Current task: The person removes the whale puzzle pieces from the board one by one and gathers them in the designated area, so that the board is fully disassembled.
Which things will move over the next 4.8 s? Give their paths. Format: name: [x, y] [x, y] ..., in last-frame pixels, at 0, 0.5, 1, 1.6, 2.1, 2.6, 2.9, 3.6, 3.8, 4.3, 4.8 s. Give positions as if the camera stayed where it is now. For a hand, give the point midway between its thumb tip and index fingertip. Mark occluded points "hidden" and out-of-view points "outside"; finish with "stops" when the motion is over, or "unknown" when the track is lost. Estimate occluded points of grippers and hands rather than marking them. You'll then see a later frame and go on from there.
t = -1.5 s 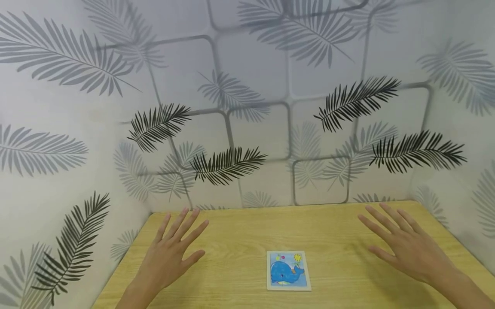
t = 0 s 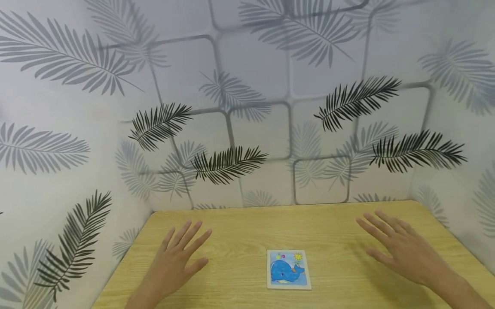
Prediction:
light blue corner puzzle piece with whale's head: [275, 258] [275, 258] [275, 258] [275, 258] [276, 258] [276, 257] [276, 256] [276, 256] [276, 255] [280, 252] [313, 241]
left hand: [213, 238] [230, 251] [271, 268] [285, 278] stops
right hand: [353, 229] [339, 231] [311, 238] [283, 244] [275, 248] [276, 246] [276, 246] [277, 245] [275, 246] [278, 242] [307, 232]

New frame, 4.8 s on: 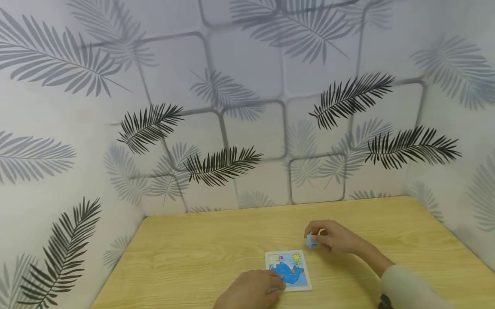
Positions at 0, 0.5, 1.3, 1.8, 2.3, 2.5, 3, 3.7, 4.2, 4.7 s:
light blue corner puzzle piece with whale's head: [311, 241] [325, 252] hidden hidden hidden [326, 252] stops
puzzle piece with pink spot: [285, 258] [285, 258] [285, 258] [284, 257] [289, 252] [301, 243] [343, 249] [341, 250] hidden hidden
right hand: [305, 232] [317, 241] [289, 242] [281, 250] [285, 242] [296, 233] [331, 237] [326, 236] [292, 247] [292, 248]

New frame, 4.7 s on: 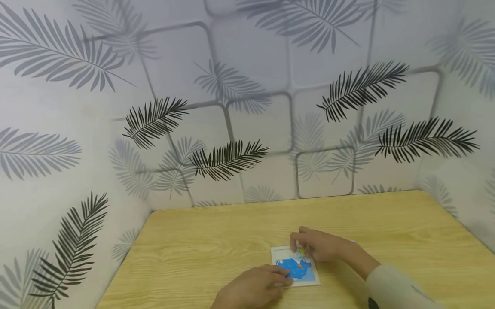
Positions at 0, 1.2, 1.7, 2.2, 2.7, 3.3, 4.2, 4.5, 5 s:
corner puzzle piece with yellow sun: [302, 251] [356, 230] [372, 243] stops
right hand: [299, 244] [345, 224] [359, 232] [360, 235] [360, 234] [354, 224] [279, 256] [280, 256] [279, 250]

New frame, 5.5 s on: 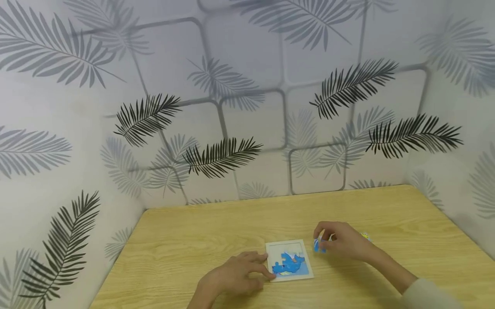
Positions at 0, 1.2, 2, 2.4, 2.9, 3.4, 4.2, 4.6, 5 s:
blue puzzle piece with whale's face: [318, 245] hidden [333, 255] stops
blue puzzle piece with whale's back: [288, 259] [288, 259] [288, 258] [287, 256] [316, 246] [345, 248] [351, 255] stops
right hand: [312, 235] [301, 244] [284, 250] [283, 247] [308, 234] [335, 236] [335, 240] [306, 242] [294, 250]

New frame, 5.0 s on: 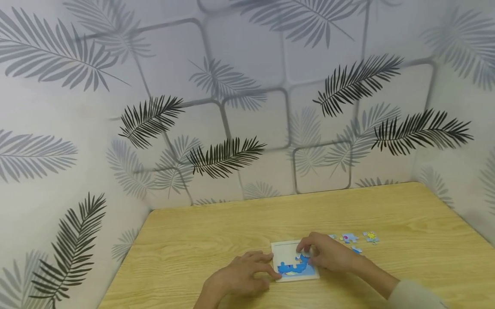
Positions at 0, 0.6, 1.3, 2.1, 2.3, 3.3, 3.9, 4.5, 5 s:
puzzle piece with whale's tail: [304, 257] [304, 255] [363, 245] [378, 253] stops
right hand: [299, 249] [301, 244] [354, 234] [365, 240] [347, 238] [282, 261] [281, 262] [282, 260] [280, 256]

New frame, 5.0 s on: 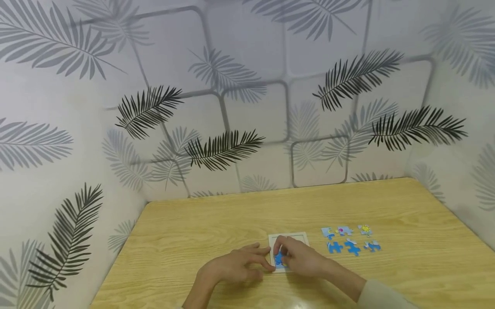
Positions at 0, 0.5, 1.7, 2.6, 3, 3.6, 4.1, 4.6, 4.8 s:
corner puzzle piece with whale's chin: [279, 259] [286, 251] [339, 263] hidden hidden [340, 265] [340, 265] [340, 265] hidden
blue puzzle piece with whale's belly: [293, 261] [293, 261] [293, 261] [293, 260] [293, 259] [334, 251] [360, 264] hidden hidden
right hand: [277, 248] [283, 242] [329, 252] [288, 254] [288, 253] [326, 240] [351, 252] [317, 245] [301, 250]

